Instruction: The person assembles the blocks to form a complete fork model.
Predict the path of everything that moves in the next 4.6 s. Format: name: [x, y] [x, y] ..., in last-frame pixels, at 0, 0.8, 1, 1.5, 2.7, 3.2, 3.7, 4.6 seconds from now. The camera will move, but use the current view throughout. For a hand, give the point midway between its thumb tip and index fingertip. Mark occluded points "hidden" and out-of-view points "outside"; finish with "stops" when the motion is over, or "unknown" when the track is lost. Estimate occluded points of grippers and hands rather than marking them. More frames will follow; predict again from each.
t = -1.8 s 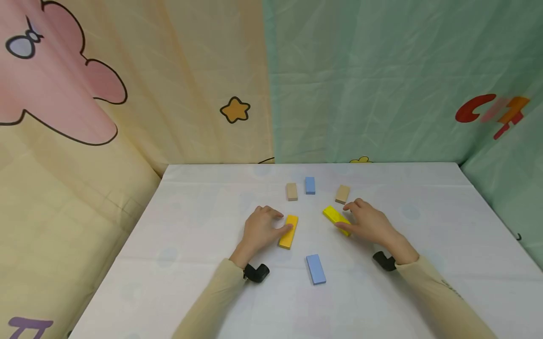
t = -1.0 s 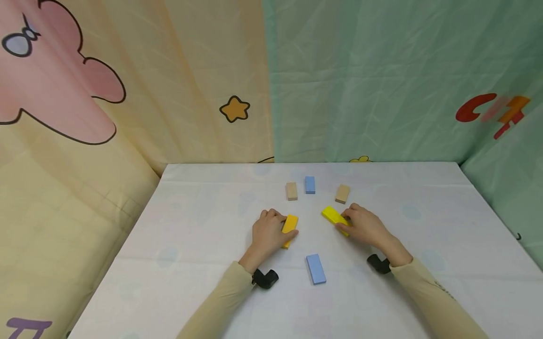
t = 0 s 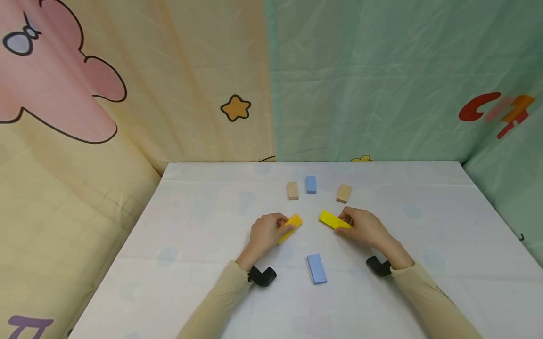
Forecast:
long orange-yellow block: [288, 230] [309, 224] [312, 225] stops
long bright yellow block: [336, 222] [337, 222] [336, 222] [337, 221] [335, 210] [316, 204] stops
left hand: [290, 226] [308, 221] [309, 222] [309, 219] [316, 236] stops
right hand: [337, 228] [337, 227] [337, 227] [338, 226] [336, 212] [316, 202] stops

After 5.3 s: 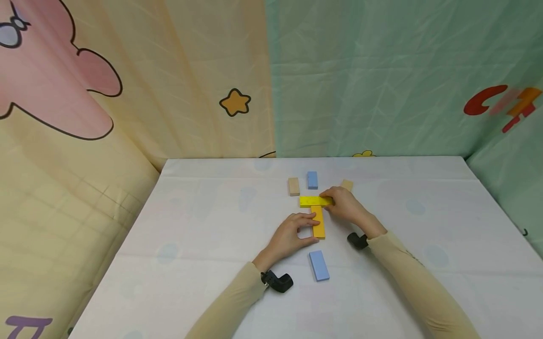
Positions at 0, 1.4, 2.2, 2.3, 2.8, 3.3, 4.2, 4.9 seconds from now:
blue block: [319, 266] [319, 266] [319, 266] [319, 265] [323, 261] [321, 256] [320, 251] [321, 251]
right hand: [322, 203] [326, 202] [322, 270] [321, 273] [324, 270] [323, 266] [322, 262] [322, 260]

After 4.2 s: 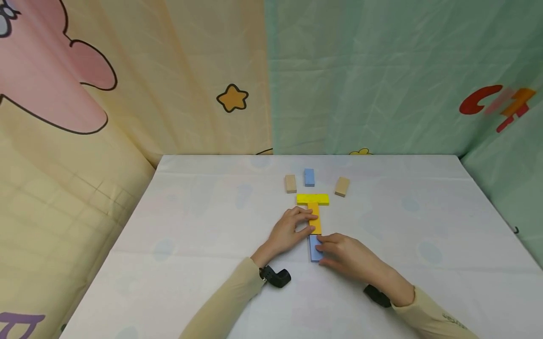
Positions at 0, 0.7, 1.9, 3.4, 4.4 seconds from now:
natural wood block: [342, 186] [342, 186] [342, 186] [341, 186] [327, 184]
left hand: [315, 224] [314, 224] [318, 235] unknown
right hand: [318, 259] [318, 257] [326, 248] [341, 189] [327, 187]

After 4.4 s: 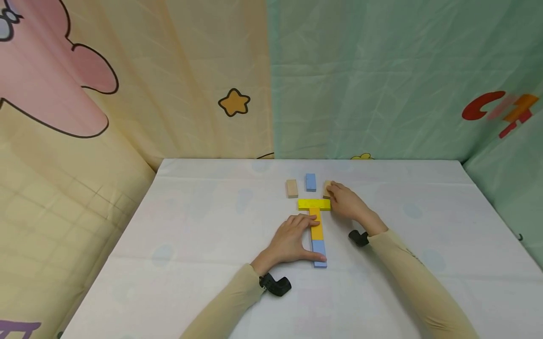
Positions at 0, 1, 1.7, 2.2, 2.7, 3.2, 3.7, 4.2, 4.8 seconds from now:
right hand: [329, 192] [327, 194] [326, 195] [321, 185] [312, 188] [314, 192] [314, 195] stops

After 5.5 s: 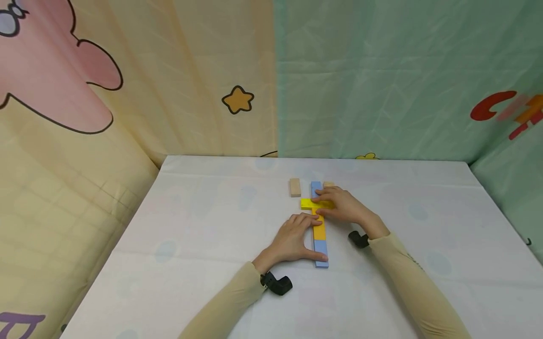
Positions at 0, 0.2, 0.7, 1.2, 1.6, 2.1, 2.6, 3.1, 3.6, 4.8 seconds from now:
left hand: [323, 241] [323, 241] [323, 241] [322, 241] [322, 237] [300, 199] [301, 201] [305, 202] stops

